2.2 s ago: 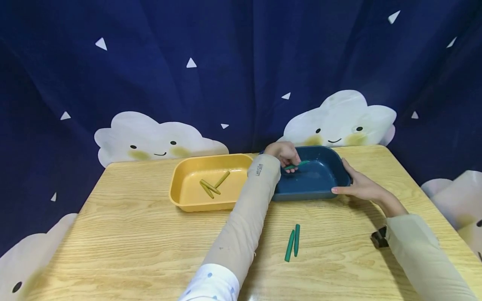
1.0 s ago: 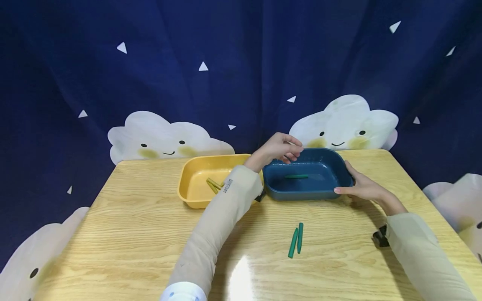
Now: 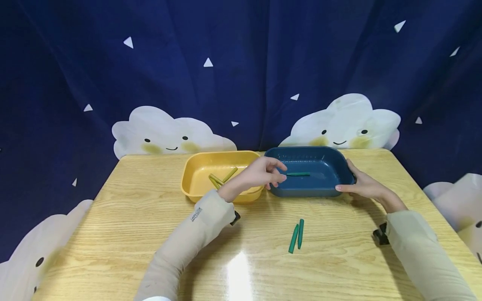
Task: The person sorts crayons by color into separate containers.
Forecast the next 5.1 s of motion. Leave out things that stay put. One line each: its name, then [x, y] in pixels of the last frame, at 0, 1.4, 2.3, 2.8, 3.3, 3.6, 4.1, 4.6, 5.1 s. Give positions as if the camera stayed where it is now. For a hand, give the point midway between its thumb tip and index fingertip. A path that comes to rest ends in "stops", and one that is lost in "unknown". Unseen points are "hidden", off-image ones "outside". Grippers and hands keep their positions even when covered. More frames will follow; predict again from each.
green crayon: [294, 239] [294, 239] [294, 239] [294, 239] [296, 236] [296, 227] [298, 209] [303, 185] [315, 166]
left hand: [289, 174] [298, 224] [298, 233] [299, 234] [304, 229] [305, 221] [306, 203] [311, 180] [323, 160]

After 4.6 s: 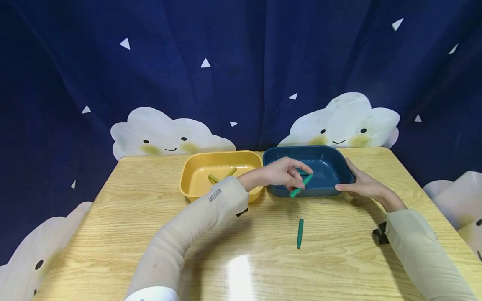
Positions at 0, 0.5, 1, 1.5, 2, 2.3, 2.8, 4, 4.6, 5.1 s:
green crayon: [301, 185] [313, 165] [316, 150] [312, 150] [305, 160] [316, 182] stops
left hand: [310, 179] [322, 160] [323, 144] [319, 147] [311, 157] [312, 155] [319, 152] [309, 185] [304, 216] [300, 223]

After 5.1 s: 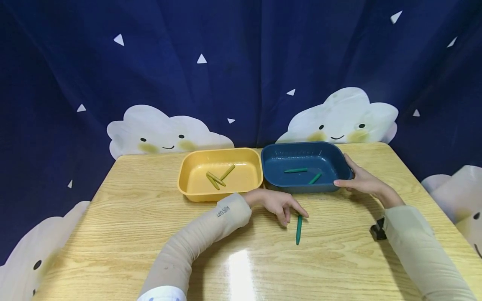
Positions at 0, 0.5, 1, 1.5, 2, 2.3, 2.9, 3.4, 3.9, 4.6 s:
green crayon: [299, 229] [296, 233] [298, 234] [298, 233] [303, 222] [306, 207] [308, 171] [315, 152] [318, 136] [311, 134]
left hand: [299, 220] [294, 225] [294, 227] [294, 225] [300, 215] [301, 201] [302, 170] [307, 151] [311, 138] [307, 134]

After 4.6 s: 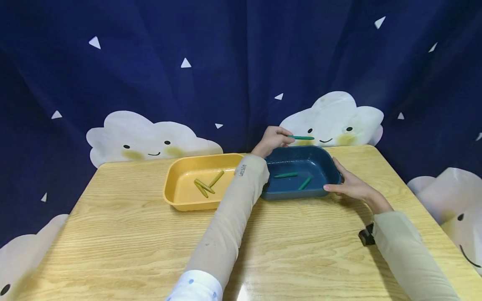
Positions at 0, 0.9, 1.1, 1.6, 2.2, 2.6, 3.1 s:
green crayon: [300, 138] [281, 172] stops
left hand: [296, 138] [291, 152] [291, 148] [291, 144] [290, 155] [275, 169] [256, 187]

